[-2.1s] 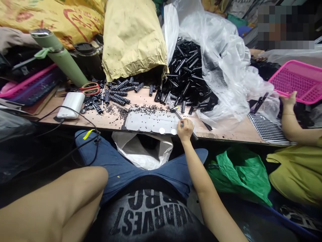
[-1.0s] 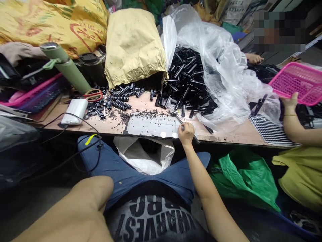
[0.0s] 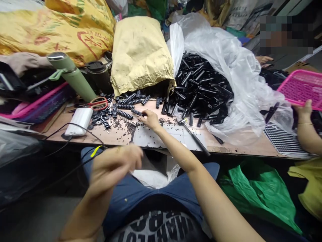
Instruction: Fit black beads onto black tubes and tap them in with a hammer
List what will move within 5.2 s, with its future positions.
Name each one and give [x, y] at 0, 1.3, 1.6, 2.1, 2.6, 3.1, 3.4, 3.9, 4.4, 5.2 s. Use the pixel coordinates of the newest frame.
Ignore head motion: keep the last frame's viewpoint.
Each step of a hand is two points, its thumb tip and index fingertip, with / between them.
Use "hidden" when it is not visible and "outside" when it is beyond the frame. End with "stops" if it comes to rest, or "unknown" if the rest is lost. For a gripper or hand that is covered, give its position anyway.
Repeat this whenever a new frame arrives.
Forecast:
small hammer with black handle: [194, 137] [194, 137] [194, 137] [194, 137] [194, 139] [190, 146] [175, 145] [192, 137] [194, 139] [199, 142]
black bead-studded piece: [137, 112] [171, 137] [170, 138] [173, 141] [169, 137] [167, 141] [165, 142] hidden hidden hidden
smooth black tube: hidden [175, 133] [170, 141] [169, 139] [168, 136] [164, 139] [164, 139] hidden hidden hidden
black bead-studded piece: [125, 115] [125, 115] [125, 115] [125, 115] [125, 115] [125, 115] [125, 115] [125, 115] [147, 120] [161, 140]
smooth black tube: hidden hidden hidden hidden hidden hidden hidden hidden [176, 115] [170, 134]
left hand: [136, 155]/[141, 151] [167, 126]/[169, 125] [167, 127]/[168, 126] [171, 129]/[173, 130] [166, 139]/[171, 135] [177, 148]/[173, 134] [171, 142]/[172, 134] [127, 110]/[119, 108] [154, 122]/[153, 116] [170, 129]/[169, 130]
right hand: [142, 117]/[141, 114] [168, 147]/[178, 119] [165, 159]/[173, 125] [164, 150]/[171, 126] [196, 142]/[197, 143] [192, 153]/[186, 152] [180, 153]/[178, 155] [193, 135]/[195, 135] [176, 118]/[173, 117] [167, 147]/[174, 120]

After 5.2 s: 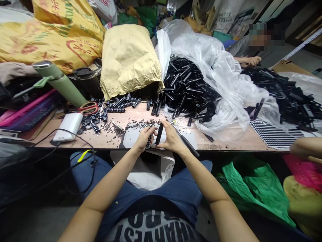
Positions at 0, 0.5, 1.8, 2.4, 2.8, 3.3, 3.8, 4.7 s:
small hammer with black handle: [185, 140] [185, 140] [183, 137] [175, 138] [161, 141] [179, 137] [187, 142] [187, 142]
black bead-studded piece: [149, 140] [152, 135] [157, 137] [157, 137] [156, 136] [137, 165] hidden hidden
smooth black tube: [159, 134] [163, 134] [160, 135] [158, 135] [158, 134] [137, 164] hidden hidden
black bead-studded piece: hidden hidden hidden [116, 110] [116, 110] [115, 110] [136, 114] [151, 132]
smooth black tube: hidden hidden hidden hidden hidden hidden [161, 106] [161, 131]
left hand: [156, 128]/[157, 130] [158, 132]/[159, 129] [157, 139]/[162, 134] [162, 143]/[163, 133] [160, 140]/[163, 133] [121, 113]/[122, 110] [138, 114]/[138, 114] [154, 123]/[157, 122]
right hand: [155, 146]/[160, 120] [158, 138]/[164, 125] [171, 137]/[175, 130] [175, 141]/[173, 146] [162, 142]/[163, 147] [181, 135]/[183, 136] [157, 113]/[156, 112] [156, 143]/[162, 116]

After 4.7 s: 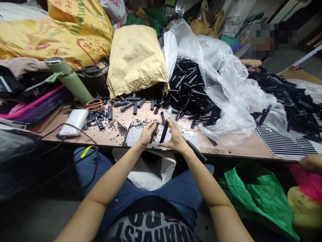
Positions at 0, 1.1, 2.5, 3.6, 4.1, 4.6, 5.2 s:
small hammer with black handle: [191, 145] [191, 145] [178, 146] [189, 137] [191, 140] [193, 144] [193, 144]
black bead-studded piece: [154, 132] [153, 138] [159, 137] hidden hidden hidden hidden
smooth black tube: [165, 132] [163, 143] [162, 136] hidden hidden hidden hidden
black bead-studded piece: [127, 106] [127, 106] [127, 106] [125, 107] [142, 124] [151, 132] [154, 138]
smooth black tube: [163, 118] [163, 118] [163, 118] [163, 118] [160, 122] [158, 130] [156, 137]
left hand: [158, 123]/[160, 123] [155, 126]/[158, 125] [159, 140]/[164, 135] [124, 109]/[124, 107] [149, 125]/[148, 121] [157, 124]/[156, 126] [156, 123]/[160, 125]
right hand: [159, 143]/[166, 117] [157, 160]/[165, 128] [181, 148]/[180, 153] [187, 134]/[188, 134] [164, 125]/[163, 126] [154, 139]/[158, 118] [152, 152]/[158, 123]

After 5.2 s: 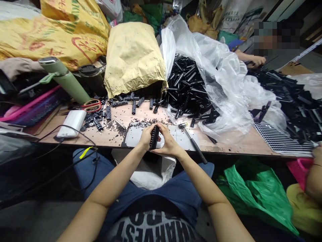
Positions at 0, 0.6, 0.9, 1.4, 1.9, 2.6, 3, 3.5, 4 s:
small hammer with black handle: [193, 143] [193, 143] [196, 142] [182, 139] [176, 138] [184, 142] [189, 144] stops
black bead-studded piece: [153, 138] [162, 136] [160, 136] [159, 136] [158, 145] hidden hidden hidden hidden
smooth black tube: [156, 136] [163, 135] [162, 135] [161, 134] [160, 144] hidden hidden hidden hidden
black bead-studded piece: [134, 108] [134, 108] [134, 108] [134, 108] [134, 108] [141, 109] [154, 125] [154, 136] [157, 140]
smooth black tube: hidden hidden hidden hidden hidden [178, 116] [160, 131] [161, 137] [160, 138]
left hand: [156, 123]/[159, 125] [165, 135]/[165, 127] [159, 138]/[164, 133] [166, 142]/[166, 133] [162, 144]/[163, 141] [145, 112]/[142, 106] [165, 127]/[159, 129] [158, 124]/[160, 122] [162, 125]/[164, 128]
right hand: [152, 152]/[157, 123] [158, 144]/[164, 126] [191, 140]/[194, 139] [181, 144]/[179, 146] [179, 142]/[178, 146] [175, 118]/[175, 118] [158, 142]/[162, 127] [157, 151]/[164, 123] [156, 150]/[162, 125]

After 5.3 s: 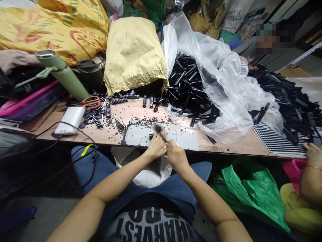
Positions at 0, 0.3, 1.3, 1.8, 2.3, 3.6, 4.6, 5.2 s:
small hammer with black handle: [167, 141] [168, 137] hidden hidden [191, 144] [191, 144] [161, 144] [187, 137]
black bead-studded piece: [119, 101] [119, 101] [144, 124] [155, 119] [154, 125] [162, 136] [157, 139] [135, 165]
smooth black tube: hidden hidden [176, 110] [161, 121] [167, 125] [163, 134] [158, 138] [135, 164]
left hand: [167, 144]/[166, 132] [162, 141]/[165, 136] [150, 125]/[148, 125] [163, 122]/[159, 123] [161, 126]/[158, 120] [166, 136]/[165, 127] [166, 143]/[167, 132] [124, 117]/[118, 111]
right hand: [168, 143]/[167, 145] [170, 140]/[169, 146] [175, 111]/[173, 111] [165, 116]/[163, 117] [163, 126]/[168, 118] [159, 143]/[163, 125] [163, 145]/[163, 148] [187, 138]/[189, 142]

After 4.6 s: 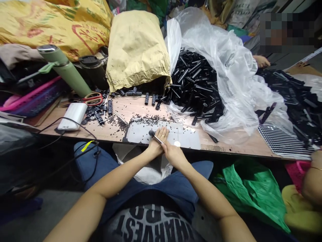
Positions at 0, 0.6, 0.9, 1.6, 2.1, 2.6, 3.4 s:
small hammer with black handle: [163, 143] [189, 136] [194, 144] stops
black bead-studded piece: [159, 138] [136, 163] hidden hidden hidden hidden hidden
smooth black tube: [160, 136] [137, 162] hidden hidden hidden hidden hidden
black bead-studded piece: [110, 108] [110, 108] [113, 107] [158, 123] [158, 133] [161, 128] [161, 133]
smooth black tube: hidden hidden [197, 121] [166, 124] [166, 132] [168, 136] [170, 136]
left hand: [167, 142]/[169, 131] [126, 115]/[120, 109] [110, 111]/[109, 109] [164, 123]/[161, 124] [162, 122]/[163, 124] [162, 123]/[163, 121] [160, 134]/[162, 132]
right hand: [164, 144]/[165, 147] [189, 138]/[191, 141] [190, 123]/[193, 121] [168, 132]/[170, 132] [160, 142]/[169, 119] [163, 145]/[170, 127] [162, 144]/[175, 125]

